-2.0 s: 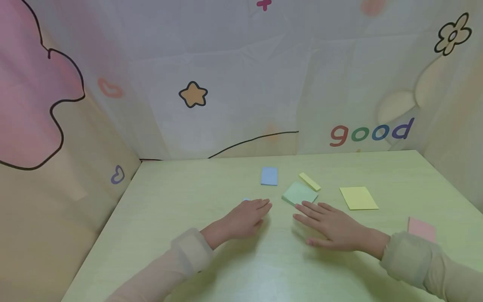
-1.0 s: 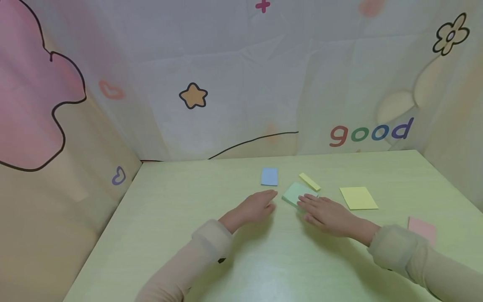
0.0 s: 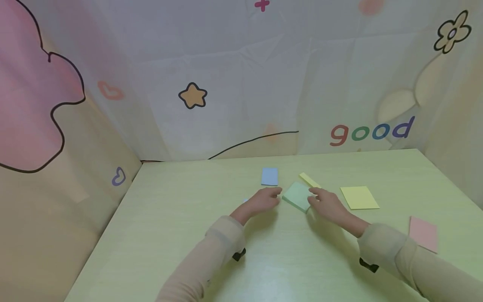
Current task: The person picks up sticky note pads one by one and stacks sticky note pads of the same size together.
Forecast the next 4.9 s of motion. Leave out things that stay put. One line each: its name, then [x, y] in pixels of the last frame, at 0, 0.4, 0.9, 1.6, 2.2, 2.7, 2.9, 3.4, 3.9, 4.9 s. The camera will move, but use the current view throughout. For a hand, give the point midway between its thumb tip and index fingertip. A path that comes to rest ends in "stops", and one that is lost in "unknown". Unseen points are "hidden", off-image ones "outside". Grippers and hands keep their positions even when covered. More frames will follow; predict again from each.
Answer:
green square sticky note pad: [300, 196] [300, 196] [301, 196] [300, 197] [297, 202] [295, 207] [294, 209] [294, 210] [293, 210] [292, 217]
left hand: [279, 191] [280, 193] [282, 193] [276, 199] [279, 201] [277, 204] [277, 205] [274, 204] [274, 203] [276, 212]
right hand: [306, 191] [309, 195] [308, 197] [307, 198] [308, 200] [306, 204] [306, 205] [306, 204] [304, 201] [301, 207]

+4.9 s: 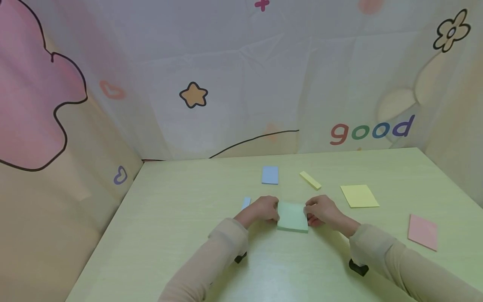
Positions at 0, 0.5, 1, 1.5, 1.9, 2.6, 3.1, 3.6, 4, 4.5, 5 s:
green square sticky note pad: [292, 216] [291, 222] [291, 224] stops
left hand: [277, 210] [276, 211] [275, 216] [274, 217] [272, 224] [273, 227] [273, 228] [279, 213] [292, 211] stops
right hand: [301, 205] [300, 210] [300, 212] [301, 213] [302, 222] [303, 223] [303, 226] [318, 218] [334, 203] [349, 195] [360, 191]

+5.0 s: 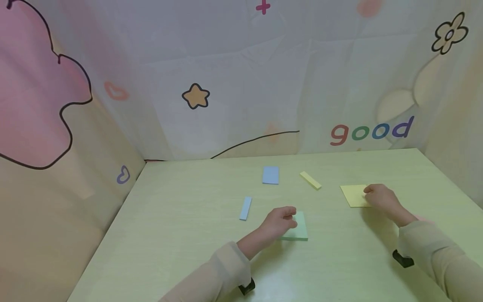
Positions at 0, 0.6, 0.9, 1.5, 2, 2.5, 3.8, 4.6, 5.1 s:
left hand: [294, 212] [292, 212] [291, 212] [287, 210] [284, 210] [280, 210] unknown
right hand: [360, 191] [358, 192] [358, 194] [357, 192] [354, 192] [354, 194] [355, 198] [358, 196] [362, 202]

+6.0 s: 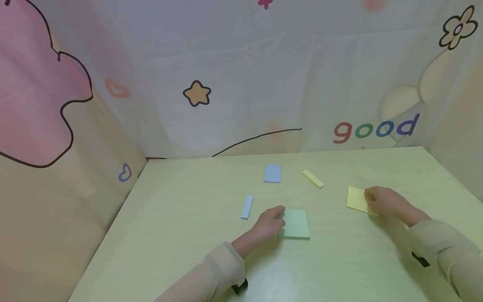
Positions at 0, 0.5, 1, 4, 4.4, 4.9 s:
right hand: [366, 198] [362, 203] [363, 203] [356, 203] stops

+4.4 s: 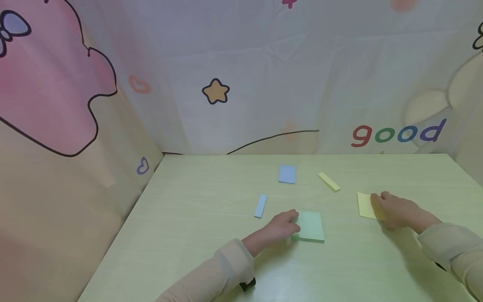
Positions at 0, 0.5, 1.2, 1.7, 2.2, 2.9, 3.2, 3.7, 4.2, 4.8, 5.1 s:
yellow square sticky note pad: [374, 206] [375, 206] [367, 201] [361, 201] [346, 203] [328, 207] [323, 211] [318, 217] [315, 221] [314, 224] [313, 226]
right hand: [372, 208] [371, 207] [369, 199] [363, 200] [349, 201] [332, 203] [327, 206] [322, 211] [319, 213] stops

